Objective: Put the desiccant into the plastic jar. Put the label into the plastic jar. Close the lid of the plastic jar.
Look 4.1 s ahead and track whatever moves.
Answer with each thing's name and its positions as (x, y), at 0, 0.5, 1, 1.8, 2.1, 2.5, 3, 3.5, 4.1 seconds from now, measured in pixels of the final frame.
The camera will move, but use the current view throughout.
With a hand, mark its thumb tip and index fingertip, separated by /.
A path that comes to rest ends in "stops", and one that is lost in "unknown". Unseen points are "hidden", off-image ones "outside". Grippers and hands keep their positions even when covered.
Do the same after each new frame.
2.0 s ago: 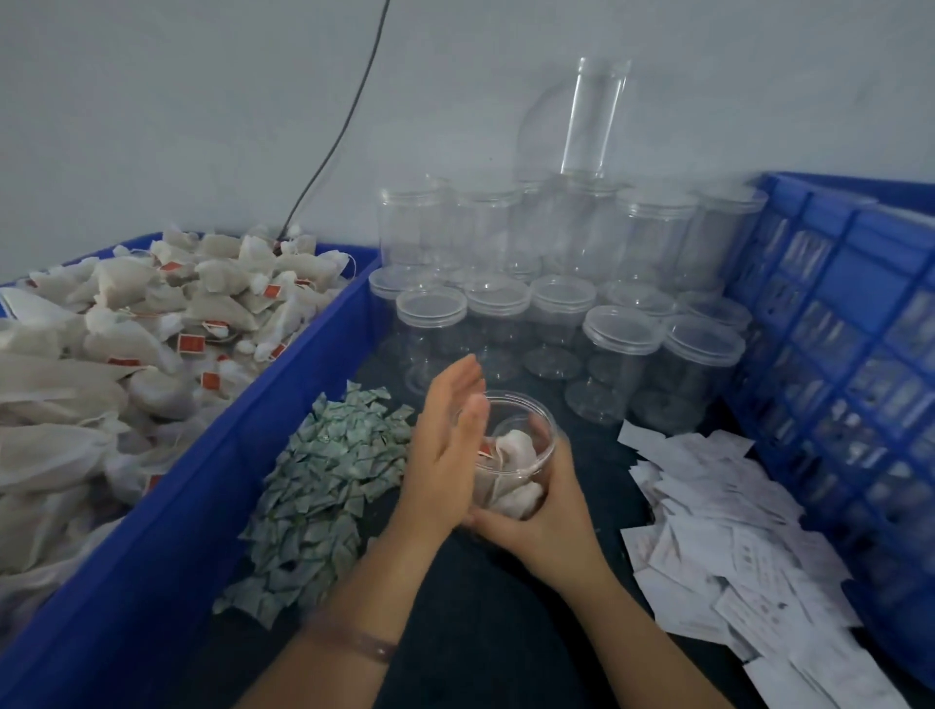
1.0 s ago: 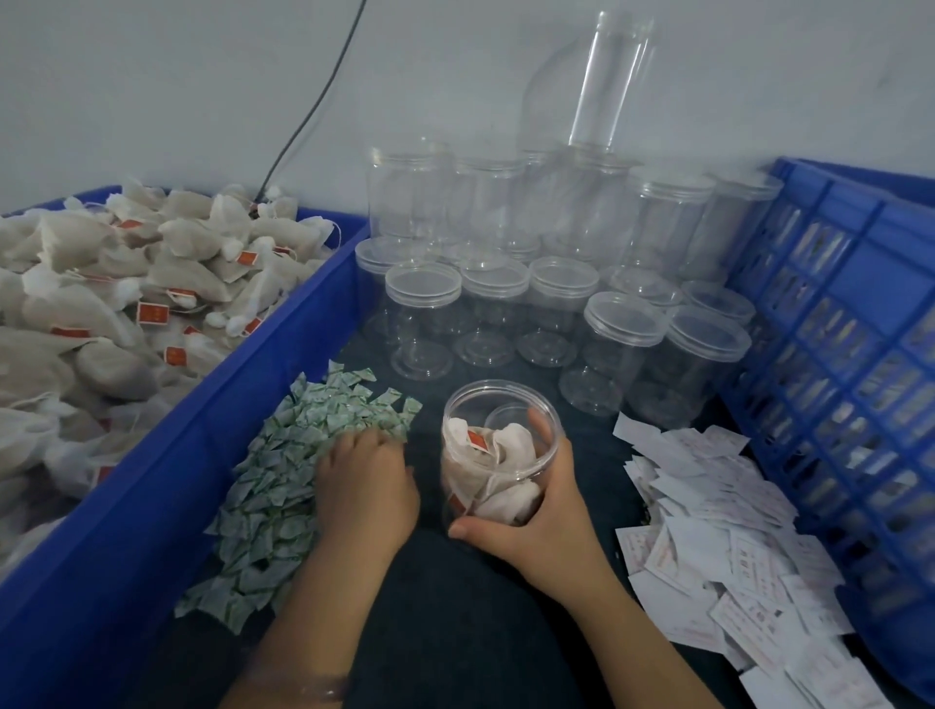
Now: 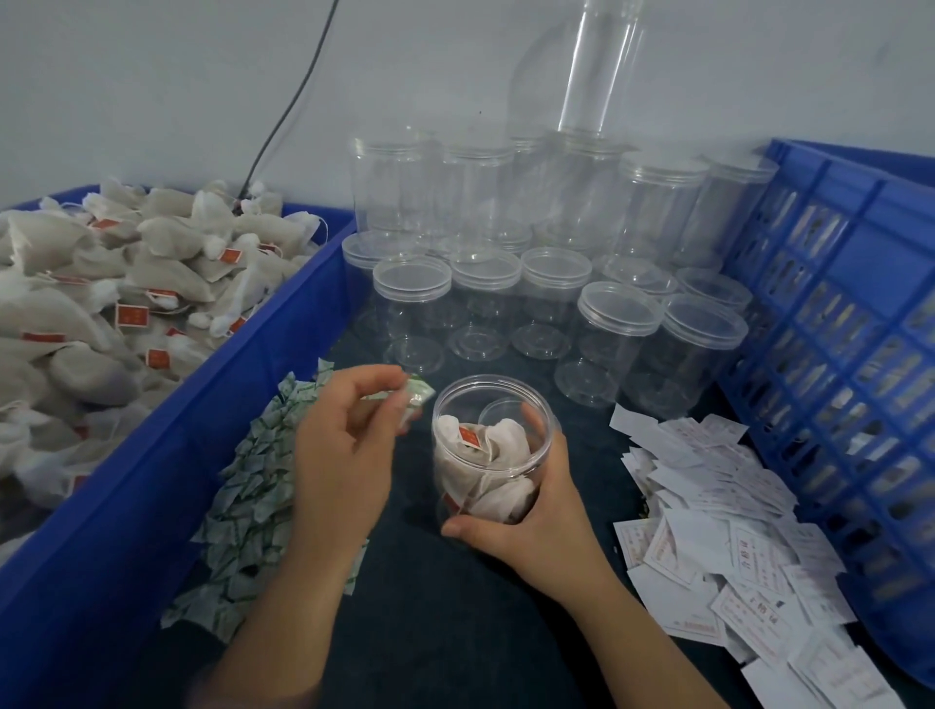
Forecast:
small green desiccant packet: (412, 392) (475, 435) (479, 451) (475, 450) (477, 451) (478, 452) (478, 451) hidden hidden
white paper label with red print: hidden hidden (693, 439) (693, 439) (689, 439) (678, 433) (537, 400) (477, 455) (475, 454)
clear round plastic lid: (507, 424) (507, 424) (507, 424) (507, 424) (507, 424) (507, 424) (507, 424) (507, 424) (526, 433)
left hand: (400, 390)/(406, 371) (471, 391)/(471, 360) (529, 500)/(466, 368) (530, 490)/(471, 377) stops
right hand: (438, 537)/(508, 404) (440, 536)/(509, 412) (449, 519)/(502, 403) (638, 463)/(648, 447) (653, 448)/(636, 450) (684, 430)/(676, 410) (538, 369)/(536, 348) (566, 381)/(554, 371) (532, 421)/(545, 378)

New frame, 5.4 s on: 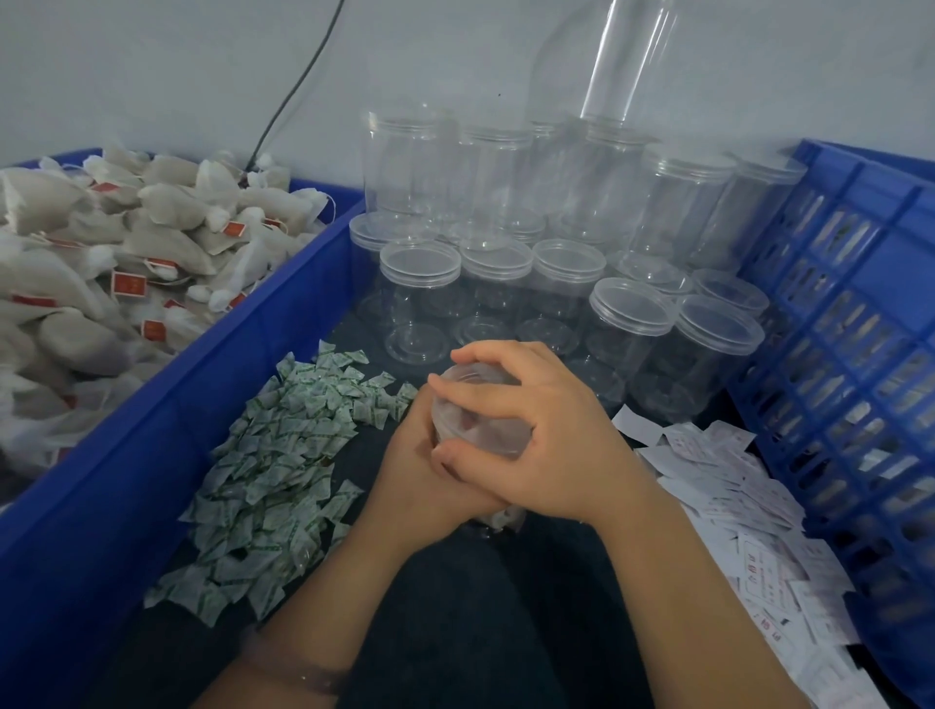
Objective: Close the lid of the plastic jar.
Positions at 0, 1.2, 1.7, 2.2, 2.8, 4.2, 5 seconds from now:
left hand: (522, 466)/(495, 371) (518, 475)/(492, 374) (514, 483)/(493, 397) (520, 483)/(490, 392) (515, 489)/(491, 405) (527, 481)/(495, 392) (513, 471)/(482, 377)
right hand: (432, 443)/(421, 381) (435, 456)/(415, 389) (432, 460)/(412, 394) (412, 450)/(424, 367) (427, 465)/(420, 388) (436, 470)/(432, 371) (468, 469)/(468, 367)

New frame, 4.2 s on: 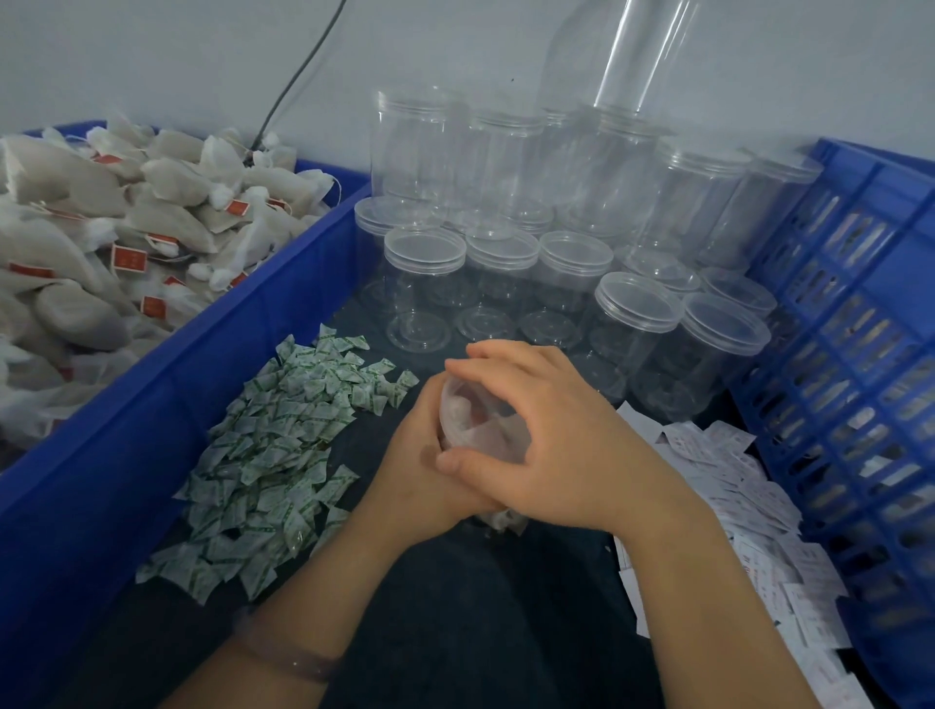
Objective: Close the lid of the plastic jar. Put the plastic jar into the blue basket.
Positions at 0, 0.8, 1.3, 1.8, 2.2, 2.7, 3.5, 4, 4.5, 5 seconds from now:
clear plastic jar with tea bags: (489, 447) (486, 443) (489, 448) (489, 448) (486, 441) (483, 442) (480, 438) (494, 459) outside outside
clear round plastic lid: (494, 408) (490, 401) (496, 407) (494, 407) (492, 402) (489, 403) (486, 399) (500, 415) hidden outside
left hand: (524, 472)/(496, 381) (511, 461)/(483, 366) (515, 472)/(488, 374) (520, 486)/(491, 374) (533, 454)/(493, 380) (529, 447)/(493, 371) (513, 424)/(494, 375) (525, 462)/(489, 390) outside outside
right hand: (433, 457)/(434, 357) (466, 457)/(470, 355) (441, 473)/(467, 350) (428, 468)/(443, 363) (417, 429)/(459, 369) (417, 427)/(447, 368) (419, 414)/(447, 360) (423, 479)/(473, 388) unknown

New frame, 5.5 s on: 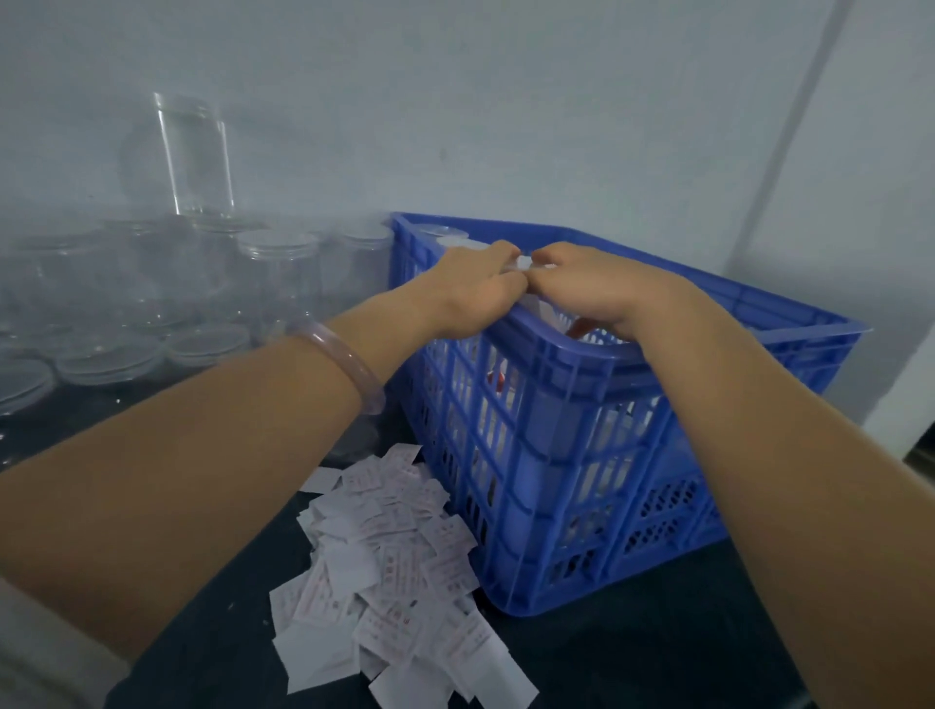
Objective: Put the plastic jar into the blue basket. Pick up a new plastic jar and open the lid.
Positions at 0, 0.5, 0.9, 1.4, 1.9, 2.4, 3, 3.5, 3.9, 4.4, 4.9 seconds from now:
clear round plastic lid: (532, 269) (535, 294) hidden hidden hidden hidden hidden hidden hidden hidden hidden
empty clear plastic jar: (280, 289) (280, 289) (280, 289) (280, 289) (283, 282) (269, 276) (48, 543) (53, 563) (75, 554) (55, 572) (57, 574)
clear round plastic lid: (278, 241) (278, 241) (278, 241) (278, 241) (278, 240) (268, 235) (42, 479) (56, 492) (86, 480) (47, 502) (45, 502)
left hand: (520, 278)/(514, 282) (504, 271)/(494, 307) (391, 330)/(386, 306) (224, 418)/(211, 356) (274, 311)/(255, 281) (266, 280)/(227, 254) (117, 595)/(22, 485) (100, 617)/(44, 497) (125, 622)/(54, 486) (114, 635)/(52, 492) (117, 629)/(49, 488)
right hand: (516, 276)/(521, 268) (536, 310)/(532, 286) (426, 207)/(406, 182) (246, 418)/(257, 376) (280, 299)/(321, 269) (259, 291)/(309, 267) outside/(85, 455) outside/(85, 455) outside/(58, 435) outside/(78, 426) outside/(28, 421)

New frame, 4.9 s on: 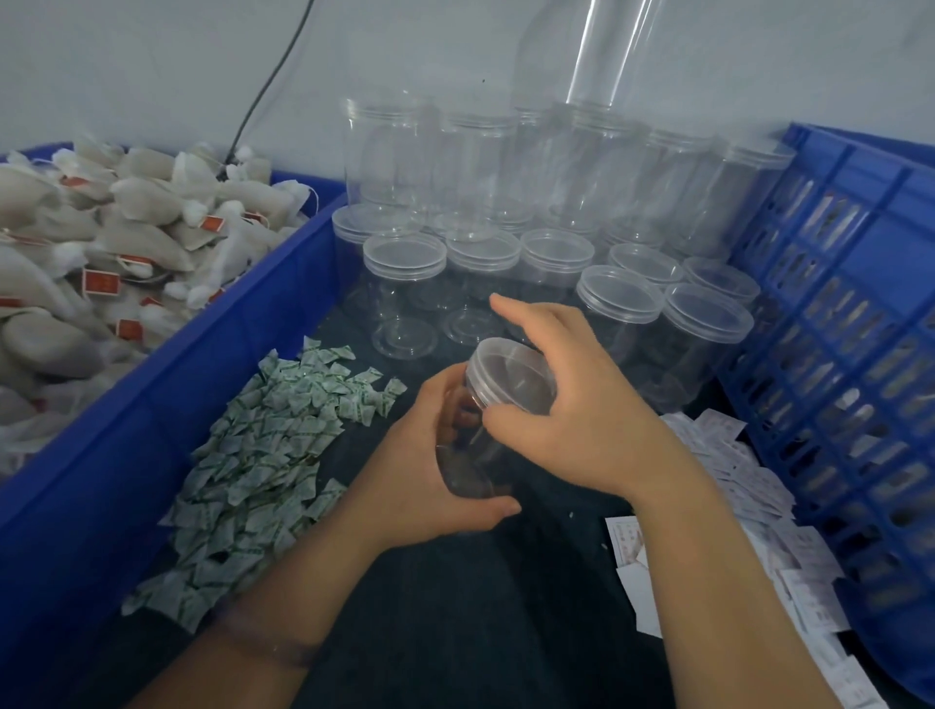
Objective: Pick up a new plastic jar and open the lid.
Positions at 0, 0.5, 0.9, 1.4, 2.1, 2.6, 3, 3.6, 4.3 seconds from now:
right hand: (464, 405)/(488, 295) (456, 396)/(506, 311) (474, 393)/(493, 287) (454, 395)/(515, 298) (448, 400)/(480, 308) (446, 387)/(495, 309) (466, 410)/(472, 304) (461, 391)/(502, 310) (453, 390)/(504, 305)

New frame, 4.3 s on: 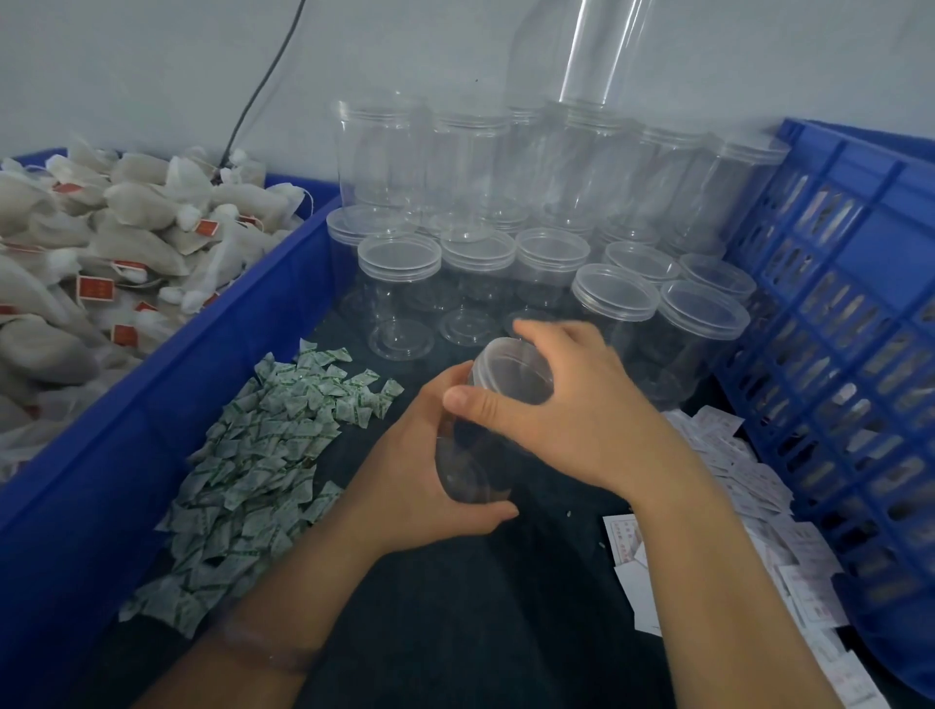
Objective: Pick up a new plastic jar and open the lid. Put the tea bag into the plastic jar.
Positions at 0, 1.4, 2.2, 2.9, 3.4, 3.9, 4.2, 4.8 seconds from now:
empty clear plastic jar: (486, 441) (477, 436) (479, 445) (478, 446) (470, 447) (446, 413) (384, 378) (429, 403)
clear round plastic lid: (519, 376) (511, 374) (512, 377) (515, 378) (514, 369) (580, 338) (533, 402) (473, 431)
left hand: (517, 513)/(489, 363) (510, 504)/(483, 352) (514, 508)/(490, 365) (509, 515)/(487, 360) (502, 509)/(485, 369) (456, 458)/(437, 359) (407, 411)/(370, 330) (454, 443)/(405, 338)
right hand: (446, 391)/(498, 305) (460, 418)/(479, 314) (469, 407)/(471, 320) (448, 400)/(485, 310) (472, 389)/(464, 314) (574, 289)/(579, 221) (546, 368)/(552, 341) (495, 374)/(478, 356)

